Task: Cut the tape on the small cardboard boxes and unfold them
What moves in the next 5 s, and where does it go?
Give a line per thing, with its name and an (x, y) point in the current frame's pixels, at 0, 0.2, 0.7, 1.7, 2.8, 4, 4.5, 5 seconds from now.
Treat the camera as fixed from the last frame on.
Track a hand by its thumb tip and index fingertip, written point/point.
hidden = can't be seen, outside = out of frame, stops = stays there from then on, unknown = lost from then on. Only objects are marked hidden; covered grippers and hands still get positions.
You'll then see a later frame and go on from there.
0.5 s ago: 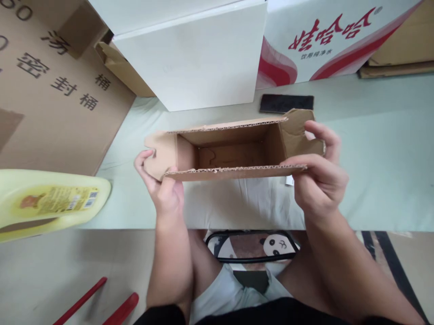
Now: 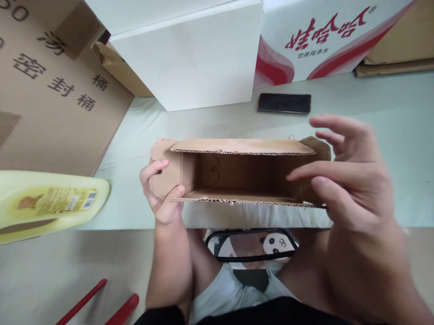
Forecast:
small brown cardboard box: (237, 173) (237, 171) (247, 182) (252, 182) (247, 168) (240, 157) (191, 109) (221, 103)
left hand: (185, 189)/(169, 165) (184, 191)/(166, 165) (189, 199)/(166, 159) (168, 189)/(211, 163) (210, 182)/(172, 143) (207, 192)/(197, 156) (151, 161)/(174, 149) (201, 157)/(216, 155)
right hand: (309, 177)/(287, 175) (299, 184)/(282, 144) (319, 184)/(293, 178) (310, 181)/(288, 149) (290, 176)/(302, 130) (316, 147)/(297, 129) (289, 159)/(281, 134) (270, 171)/(260, 131)

